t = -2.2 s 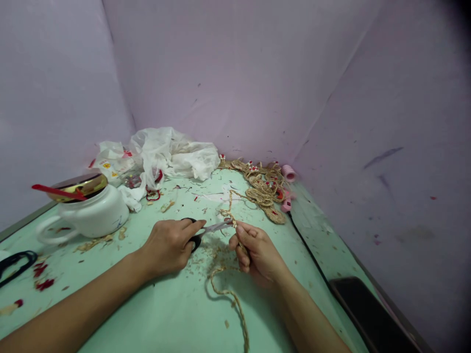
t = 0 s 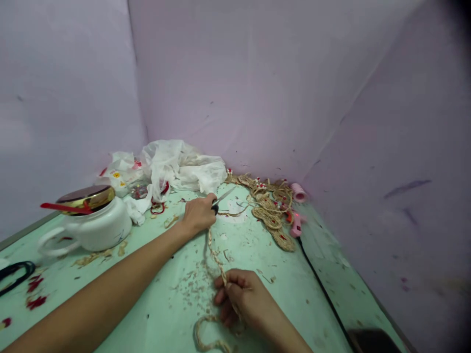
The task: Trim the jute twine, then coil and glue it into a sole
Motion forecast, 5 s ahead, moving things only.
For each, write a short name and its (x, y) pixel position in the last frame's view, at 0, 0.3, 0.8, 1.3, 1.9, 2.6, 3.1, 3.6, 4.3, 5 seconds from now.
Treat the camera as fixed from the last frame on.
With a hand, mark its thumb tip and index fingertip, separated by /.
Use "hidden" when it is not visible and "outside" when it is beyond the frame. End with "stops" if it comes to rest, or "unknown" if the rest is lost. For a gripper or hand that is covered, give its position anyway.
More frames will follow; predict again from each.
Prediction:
black-handled scissors: (216, 202) (211, 198) (216, 199) (216, 200) (205, 251) (206, 255) (203, 255) (201, 257) (200, 245) (200, 244)
braided jute twine: (224, 278) (226, 267) (224, 262) (224, 265) (250, 258) (246, 276) (247, 282) (247, 280) (247, 279) (245, 289)
left hand: (210, 211)/(215, 202) (207, 204)/(210, 197) (210, 208)/(213, 203) (211, 209)/(214, 202) (192, 260)/(206, 242) (193, 266)/(206, 246) (190, 266)/(205, 247) (186, 267)/(205, 249) (187, 260)/(204, 242) (186, 257)/(203, 241)
right hand: (220, 290)/(214, 285) (231, 292)/(220, 256) (224, 261)/(218, 276) (222, 266)/(219, 261) (249, 245)/(242, 242) (240, 254)/(237, 247) (241, 256)/(239, 246) (240, 256)/(238, 246) (240, 255)/(239, 247) (241, 264)/(232, 253)

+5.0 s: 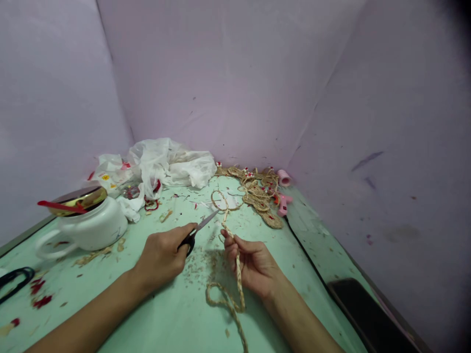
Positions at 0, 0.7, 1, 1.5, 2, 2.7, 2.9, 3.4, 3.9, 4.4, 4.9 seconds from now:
black-handled scissors: (196, 230) (201, 239) (204, 243) (205, 248) (204, 250) (204, 242) (204, 244) (201, 247) (201, 248) (200, 250) (178, 221)
braided jute twine: (238, 259) (238, 268) (241, 270) (230, 260) (227, 261) (229, 247) (223, 252) (218, 255) (218, 258) (219, 258) (217, 252)
left hand: (184, 243)/(198, 227) (187, 252)/(202, 235) (189, 254)/(205, 233) (188, 256)/(206, 238) (180, 264)/(204, 241) (187, 256)/(206, 230) (187, 257)/(207, 231) (182, 260)/(205, 235) (181, 260)/(204, 238) (180, 262)/(205, 242) (191, 225)/(187, 218)
right hand: (232, 239)/(225, 232) (221, 245)/(227, 240) (227, 242)/(233, 231) (231, 249)/(241, 214) (229, 252)/(238, 217) (222, 244)/(219, 234) (218, 248)/(214, 238) (215, 255)/(208, 250) (216, 257)/(207, 254) (217, 255)/(211, 252) (216, 255)/(213, 250)

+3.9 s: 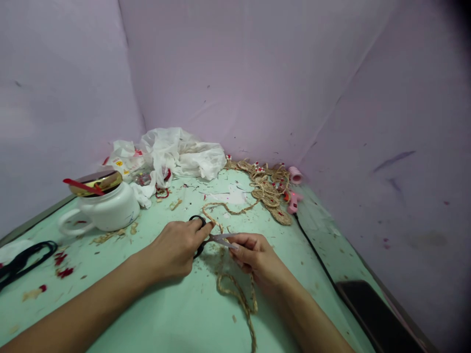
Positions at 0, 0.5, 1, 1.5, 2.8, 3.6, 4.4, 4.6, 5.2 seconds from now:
black-handled scissors: (210, 237) (210, 239) (189, 209) (199, 202) (207, 204) (216, 235) (197, 215) (194, 208) (199, 214)
braided jute twine: (230, 247) (230, 248) (228, 241) (217, 244) (223, 238) (233, 236) (227, 238) (215, 250) (208, 274)
left hand: (191, 247)/(214, 228) (190, 249)/(214, 232) (203, 214)/(198, 207) (213, 213)/(204, 199) (214, 220)/(211, 212) (202, 250)/(219, 226) (211, 222)/(205, 211) (206, 216)/(202, 207) (211, 226)/(205, 212)
right hand: (227, 246)/(218, 243) (228, 244)/(222, 241) (227, 244)/(223, 239) (214, 248)/(213, 250) (221, 241)/(221, 241) (232, 234)/(229, 232) (224, 243)/(226, 243) (215, 261)/(218, 259) (208, 291)/(212, 285)

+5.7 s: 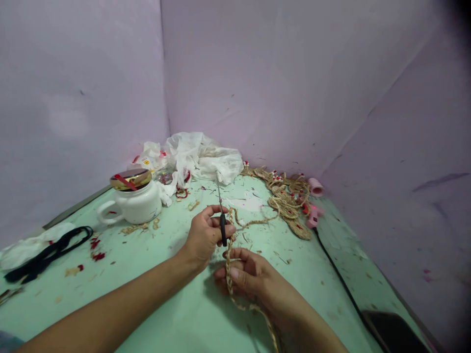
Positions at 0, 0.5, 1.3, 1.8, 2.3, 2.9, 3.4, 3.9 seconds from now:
black-handled scissors: (222, 217) (222, 215) (235, 239) (233, 239) (233, 243) (231, 243) (229, 225) (232, 234)
braided jute twine: (228, 275) (237, 260) (267, 262) (268, 263) (269, 265) (267, 264) (268, 260) (272, 265)
left hand: (237, 227)/(225, 212) (238, 225)/(227, 213) (220, 251)/(240, 230) (217, 248)/(236, 228) (217, 254)/(236, 238) (216, 251)/(234, 246) (219, 239)/(234, 226) (217, 243)/(235, 223)
right hand: (230, 270)/(229, 260) (235, 258)/(234, 260) (256, 242)/(250, 240) (255, 244)/(252, 241) (256, 244)/(253, 244) (255, 245)/(252, 245) (259, 242)/(252, 233) (258, 245)/(248, 232)

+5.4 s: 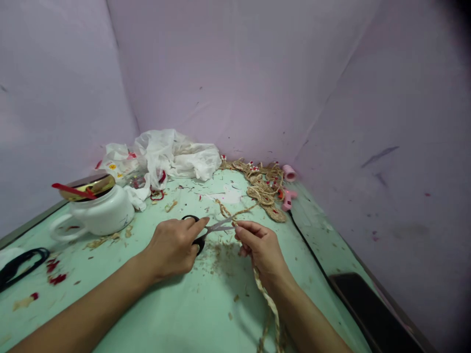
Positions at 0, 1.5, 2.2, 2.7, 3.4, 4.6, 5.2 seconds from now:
black-handled scissors: (208, 229) (203, 226) (202, 219) (208, 230) (206, 231) (206, 229) (203, 223)
braided jute twine: (252, 261) (252, 257) (243, 234) (241, 242) (241, 246) (243, 252) (245, 258)
left hand: (191, 240)/(207, 219) (188, 237)/(204, 219) (199, 233)/(206, 227) (195, 243)/(209, 222) (192, 243)/(210, 226) (192, 242)/(212, 226) (195, 235)/(209, 225)
right hand: (233, 227)/(234, 224) (239, 229)/(235, 218) (240, 239)/(230, 221) (237, 222)/(234, 219) (233, 226)/(228, 220) (235, 224)/(229, 212) (236, 223)/(240, 216)

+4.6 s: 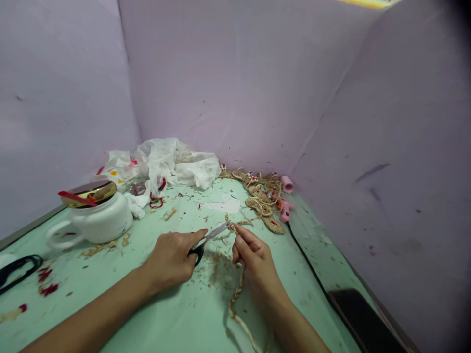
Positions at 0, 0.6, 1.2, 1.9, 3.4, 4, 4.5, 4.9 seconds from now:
black-handled scissors: (205, 239) (202, 233) (209, 243) (210, 245) (197, 219) (224, 201) (205, 223) (205, 244)
braided jute twine: (242, 265) (244, 270) (249, 266) (244, 278) (228, 257) (228, 248) (227, 243) (225, 249)
left hand: (191, 253)/(211, 236) (194, 245)/(208, 235) (195, 258)/(212, 238) (194, 260)/(211, 235) (195, 227)/(199, 214) (212, 206)/(224, 203) (194, 234)/(208, 211) (188, 258)/(208, 235)
right hand: (235, 235)/(229, 222) (235, 234)/(239, 227) (235, 232)/(232, 242) (224, 249)/(219, 248) (226, 249)/(213, 244) (225, 247)/(221, 240) (227, 247)/(221, 239) (226, 251)/(219, 250)

